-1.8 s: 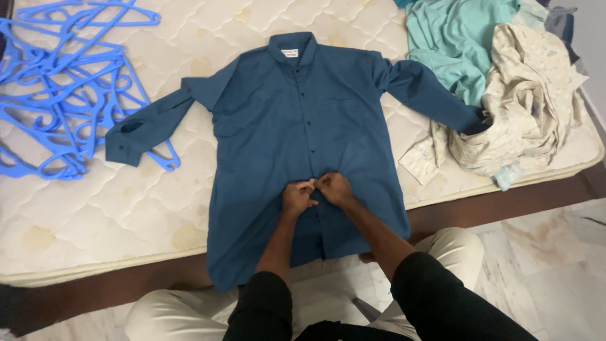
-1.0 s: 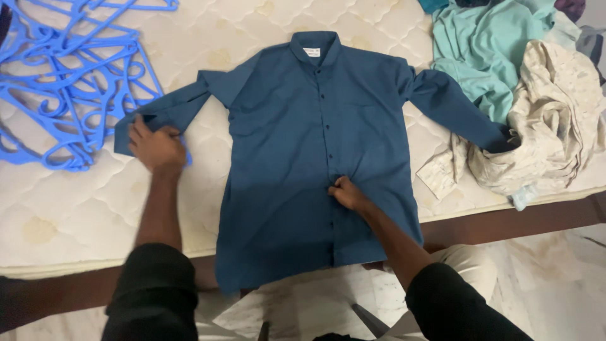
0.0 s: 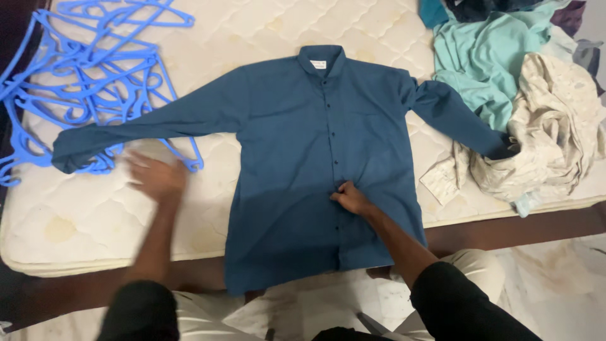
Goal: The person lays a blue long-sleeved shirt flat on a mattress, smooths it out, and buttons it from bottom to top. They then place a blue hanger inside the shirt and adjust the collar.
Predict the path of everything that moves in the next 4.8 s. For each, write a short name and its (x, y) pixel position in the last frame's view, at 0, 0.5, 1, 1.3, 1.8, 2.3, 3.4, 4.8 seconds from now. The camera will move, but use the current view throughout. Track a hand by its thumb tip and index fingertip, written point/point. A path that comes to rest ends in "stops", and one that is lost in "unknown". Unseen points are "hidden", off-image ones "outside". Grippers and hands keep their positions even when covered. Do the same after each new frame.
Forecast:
blue long-sleeved shirt: (327, 169) (326, 174) (325, 185) (326, 190) (327, 200) (326, 190) (328, 184) (322, 169)
left hand: (181, 159)/(127, 153) (243, 200)/(230, 204) (210, 214)/(210, 218) (241, 238)/(216, 236) (223, 277)/(208, 267) (314, 232)/(310, 230) (327, 198)/(321, 195) (327, 179)/(325, 184)
right hand: (332, 196)/(340, 190) (383, 183)/(396, 173) (405, 208)/(417, 206) (402, 235)/(412, 222) (414, 262)/(425, 249) (350, 225)/(359, 220) (339, 203)/(342, 205) (330, 183)/(334, 182)

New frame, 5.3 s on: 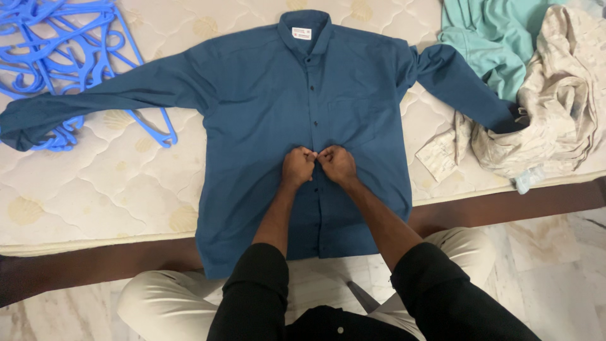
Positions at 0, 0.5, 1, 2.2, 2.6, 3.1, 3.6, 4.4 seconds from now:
blue long-sleeved shirt: (309, 140) (309, 141) (311, 145) (313, 177) (309, 168) (309, 173) (309, 169) (313, 153)
left hand: (316, 153)/(313, 157) (316, 154)/(314, 157) (315, 161)/(316, 161) (264, 210)/(255, 201) (207, 220)/(196, 222) (204, 257)/(195, 260) (260, 189)/(255, 193) (318, 149)/(316, 151)
right hand: (319, 156)/(324, 156) (320, 156)/(324, 156) (321, 161)/(324, 156) (364, 195)/(374, 187) (400, 201)/(412, 188) (405, 237)/(411, 221) (355, 176)/(364, 173) (321, 150)/(330, 143)

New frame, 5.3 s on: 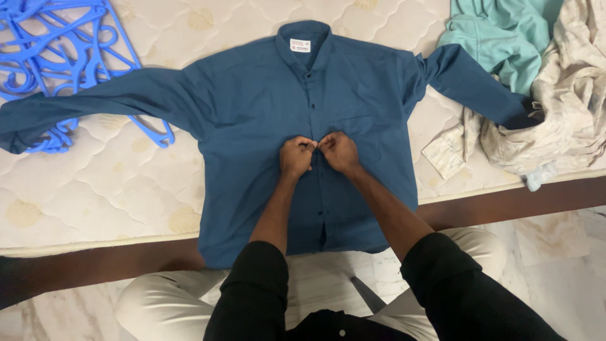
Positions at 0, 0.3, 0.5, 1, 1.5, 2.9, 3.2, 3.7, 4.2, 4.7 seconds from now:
left hand: (316, 143)/(313, 145) (316, 143)/(314, 145) (316, 143)/(314, 146) (315, 160)/(316, 147) (309, 134)/(304, 128) (311, 109)/(310, 111) (312, 110)/(310, 112) (311, 112)/(311, 113) (312, 104)/(308, 106) (306, 74)/(301, 69)
right hand: (320, 143)/(324, 142) (320, 144)/(324, 143) (321, 144)/(324, 142) (320, 150)/(322, 141) (329, 134)/(328, 132) (318, 110)/(319, 110) (318, 110)/(319, 111) (317, 112)/(317, 113) (322, 110)/(321, 107) (312, 79)/(311, 81)

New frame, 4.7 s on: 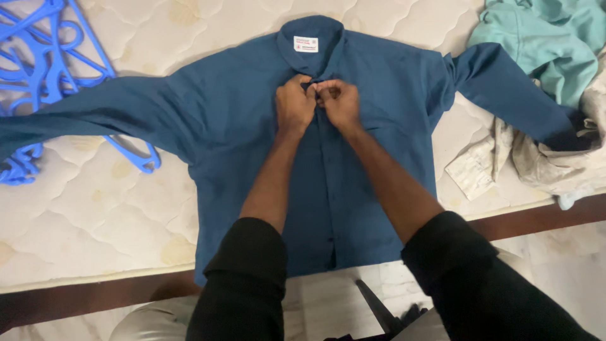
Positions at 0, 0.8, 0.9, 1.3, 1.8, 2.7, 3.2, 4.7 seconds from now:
blue long-sleeved shirt: (315, 153) (314, 155) (313, 154) (314, 154) (315, 154) (313, 156) (314, 163) (315, 170)
left hand: (313, 83)/(307, 76) (309, 88)/(307, 87) (309, 89)/(306, 88) (308, 88)/(306, 87) (308, 91)/(306, 88) (314, 99)/(313, 90) (310, 140)/(303, 133) (163, 216)/(152, 223)
right hand: (319, 85)/(318, 87) (316, 90)/(315, 90) (315, 90)/(315, 91) (314, 90)/(314, 91) (315, 89)/(314, 92) (318, 88)/(318, 93) (324, 128)/(329, 121) (444, 186)/(461, 181)

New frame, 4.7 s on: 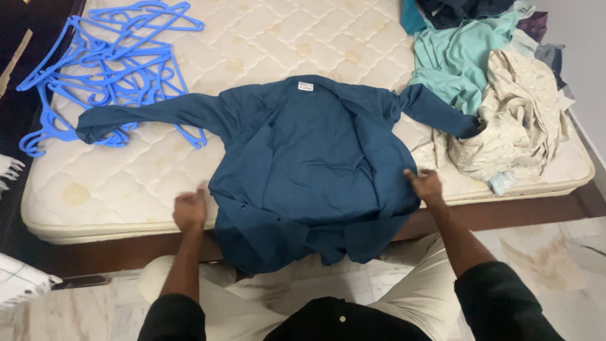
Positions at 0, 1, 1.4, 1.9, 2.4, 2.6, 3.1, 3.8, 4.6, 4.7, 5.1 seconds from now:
blue plastic hanger: (170, 92) (170, 92) (170, 92) (170, 92) (170, 92) (170, 92) (170, 92) (170, 92) (174, 81) (180, 83) (233, 79)
left hand: (202, 188)/(191, 198) (240, 247)/(230, 241) (237, 182)/(222, 186) (310, 165)/(288, 137) (290, 134)/(269, 125) (294, 135)/(272, 119) (297, 157)/(277, 134) (210, 120)/(199, 122) (210, 108)/(194, 94) (209, 106)/(194, 94) (224, 100)/(226, 98)
right hand: (405, 171)/(418, 172) (398, 220)/(405, 203) (378, 168)/(392, 151) (313, 160)/(325, 135) (327, 128)/(342, 123) (325, 128)/(339, 115) (310, 153)/(319, 132) (304, 187)/(295, 145) (307, 182)/(292, 135) stops

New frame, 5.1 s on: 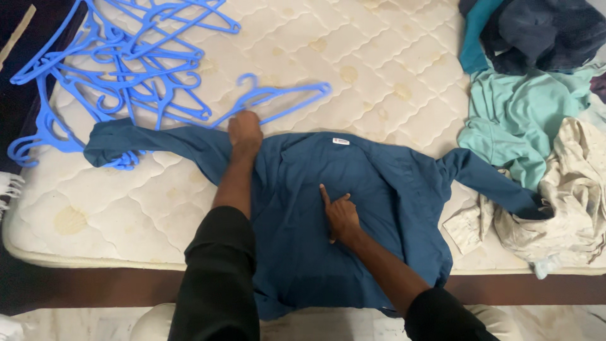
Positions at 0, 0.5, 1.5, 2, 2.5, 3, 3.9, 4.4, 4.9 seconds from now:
blue long-sleeved shirt: (341, 220) (341, 220) (333, 236) (324, 226) (324, 222) (328, 224) (333, 230) (335, 233) (330, 228)
blue plastic hanger: (265, 104) (321, 144) (312, 191) (327, 183) (336, 171) (347, 169) (355, 175) (352, 169) (347, 167)
left hand: (251, 126)/(253, 123) (308, 159)/(310, 160) (303, 207)/(305, 208) (315, 204)/(316, 203) (325, 194)/(327, 192) (337, 190)/(339, 186) (284, 196)/(265, 190) (303, 186)/(296, 182) (329, 219)/(323, 212)
right hand: (333, 244)/(323, 185) (329, 249)/(325, 195) (389, 218)/(398, 205) (388, 188)/(399, 180) (390, 182)/(410, 166) (362, 201)/(364, 177) (345, 202)/(340, 187) (354, 187)/(355, 188) (356, 188)/(359, 188)

